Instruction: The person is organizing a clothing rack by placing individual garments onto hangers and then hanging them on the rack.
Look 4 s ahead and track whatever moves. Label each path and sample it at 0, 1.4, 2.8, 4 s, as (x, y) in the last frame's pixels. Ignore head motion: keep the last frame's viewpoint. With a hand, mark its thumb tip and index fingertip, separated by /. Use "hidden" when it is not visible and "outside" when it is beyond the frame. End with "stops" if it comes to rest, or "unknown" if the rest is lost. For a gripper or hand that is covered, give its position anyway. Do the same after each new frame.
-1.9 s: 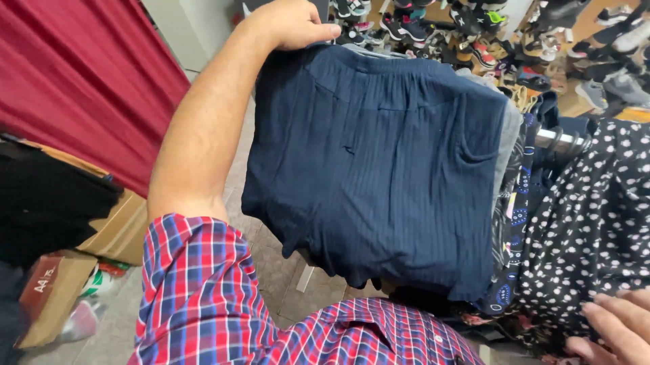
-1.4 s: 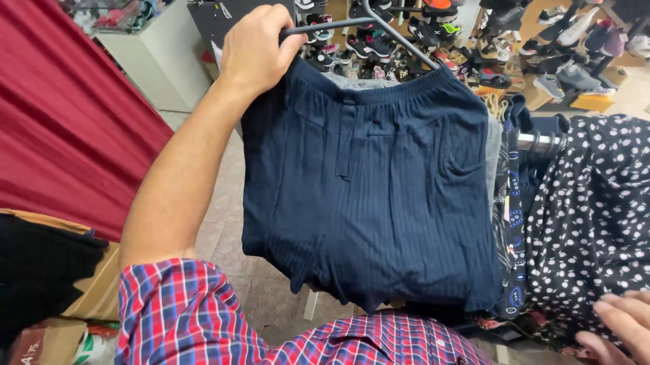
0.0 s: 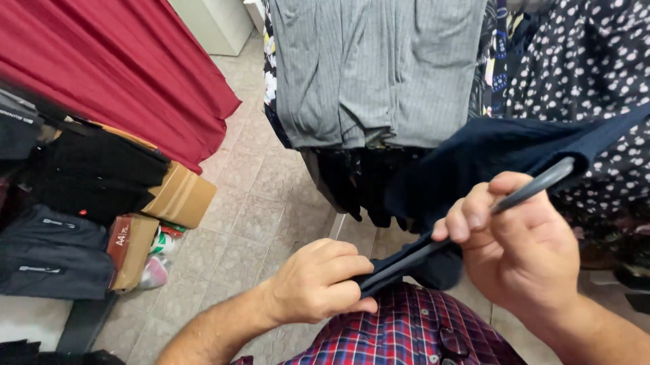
navy blue shorts: (457, 182) (388, 264) (347, 249) (359, 262)
blue-gray plastic hanger: (498, 207) (442, 313) (406, 232) (373, 237)
left hand: (376, 306)/(342, 288) (318, 261)/(310, 267) (319, 242)/(299, 223) (320, 211)/(314, 215)
right hand: (505, 216)/(496, 181) (538, 277)/(455, 253) (417, 271)/(385, 262) (390, 241)/(395, 245)

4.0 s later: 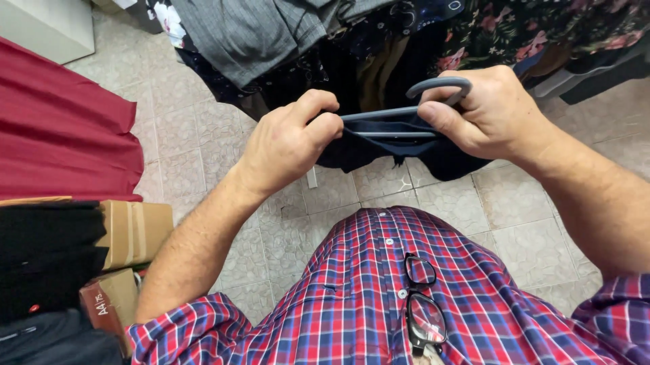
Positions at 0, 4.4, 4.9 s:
navy blue shorts: (401, 148) outside outside
blue-gray plastic hanger: (404, 114) outside outside
gray ribbed shorts: (259, 32) outside outside
left hand: (330, 121)/(330, 126) outside outside

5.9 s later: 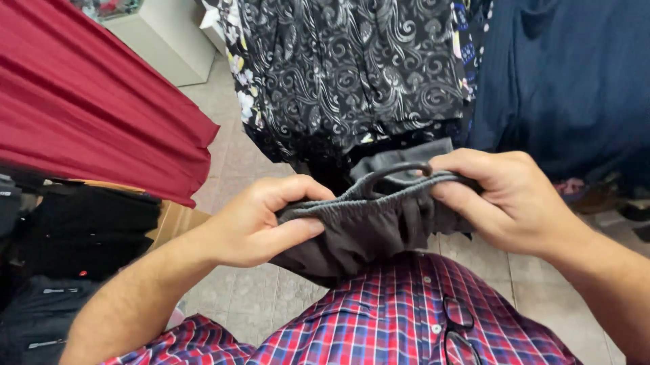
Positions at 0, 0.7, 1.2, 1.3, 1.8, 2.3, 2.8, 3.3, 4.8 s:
gray ribbed shorts: (366, 225) (357, 251) (333, 245) (327, 237) (322, 229) (334, 219) (337, 217) (336, 214) (331, 225)
black plastic hanger: (374, 182) (335, 234) (313, 237) (309, 226) (309, 225) (303, 217) (305, 213) (303, 210) (344, 220)
left hand: (320, 221)/(334, 205) (353, 243)/(361, 234) (325, 237)/(330, 237) (321, 232)/(326, 232) (319, 225)/(324, 225) (315, 217)/(321, 219) (316, 215)/(322, 217) stops
right hand: (437, 187)/(423, 177) (372, 239)/(371, 245) (347, 236)/(347, 227) (338, 231)/(342, 228) (331, 225)/(334, 226) (324, 219)/(330, 229) (245, 283)/(267, 319) unknown

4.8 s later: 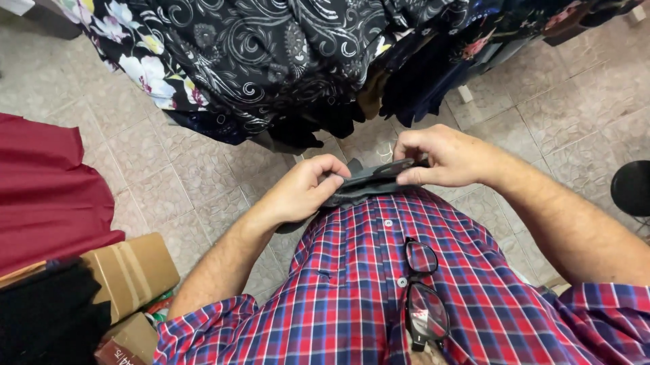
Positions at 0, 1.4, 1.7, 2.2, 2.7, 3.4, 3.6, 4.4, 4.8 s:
gray ribbed shorts: (368, 186) (365, 170) (372, 174) (386, 174) (392, 167) (367, 150) (378, 150) (398, 169) (381, 162)
black plastic hanger: (381, 172) (388, 122) (393, 120) (472, 129) (499, 128) (521, 170) (507, 177) (439, 159) (474, 137)
left hand: (339, 180)/(348, 178) (346, 176)/(351, 166) (367, 174)/(374, 145) (369, 175)/(384, 155) (371, 167)/(389, 145) (348, 148)/(359, 122) (359, 151)/(373, 125) (381, 158)/(405, 140) (366, 144)/(389, 126)
right hand: (396, 181)/(403, 164) (402, 162)/(417, 157) (384, 172)/(392, 117) (444, 142)/(447, 107) (474, 121)/(476, 112) (557, 185)/(536, 172) (518, 188)/(510, 175) (431, 169)/(438, 168) (490, 135)/(495, 146)

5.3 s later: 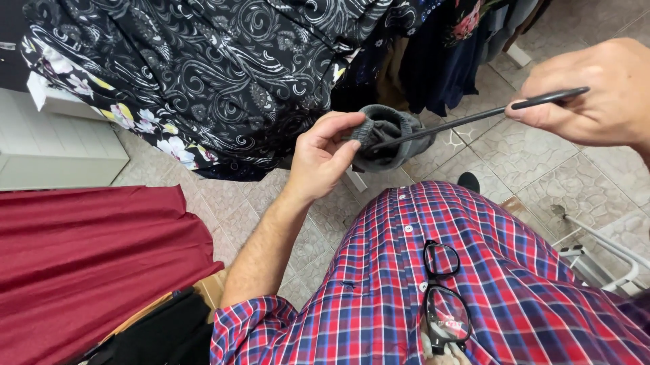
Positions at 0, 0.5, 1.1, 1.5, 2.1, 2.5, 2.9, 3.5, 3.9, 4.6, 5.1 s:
gray ribbed shorts: (386, 139) (371, 141) (376, 160) (368, 165) (369, 144) (351, 165) (358, 155) (353, 147) (351, 150) (368, 170) (376, 160)
black plastic hanger: (498, 112) (483, 123) (444, 135) (458, 144) (476, 143) (475, 144) (464, 146) (456, 143) (445, 148) (414, 120) (446, 148)
left hand: (356, 143)/(361, 118) (352, 131)/(357, 111) (373, 130)/(383, 114) (340, 116)/(362, 105) (344, 170)/(332, 167) (296, 161)/(294, 144) (300, 141)/(298, 125) (311, 147)/(304, 134) (326, 167)/(320, 134) (344, 152)/(329, 140) (354, 180)/(343, 158)
right hand: (509, 106)/(524, 112) (498, 127)/(504, 124) (445, 128)/(455, 136) (470, 125)/(458, 145) (495, 129)/(474, 150) (501, 137)/(477, 150) (486, 138)/(457, 154) (467, 132)/(442, 152) (449, 132)/(432, 156) (462, 140)/(497, 82) (402, 172)/(380, 139)

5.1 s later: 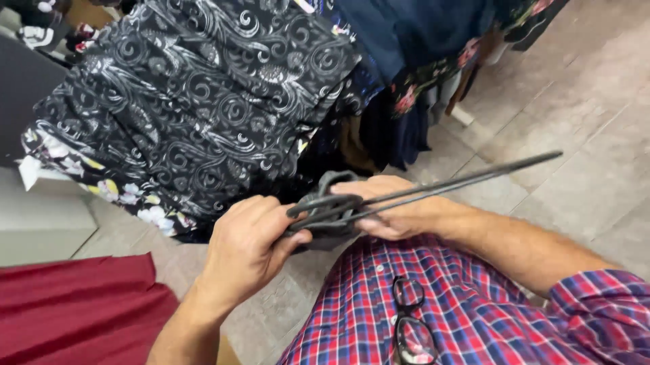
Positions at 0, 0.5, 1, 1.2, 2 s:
gray ribbed shorts: (330, 215) (335, 221) (344, 227) (346, 247) (342, 255)
black plastic hanger: (381, 203) (301, 190) (316, 227) (325, 236) (317, 275)
left hand: (309, 233)/(301, 216) (267, 230)/(266, 208) (300, 246)/(298, 221) (307, 263)/(307, 249) (341, 258)/(347, 255)
right hand: (356, 223)/(335, 197) (419, 196)/(425, 184) (396, 220)/(405, 215) (396, 230)/(400, 231) (366, 256)/(373, 248)

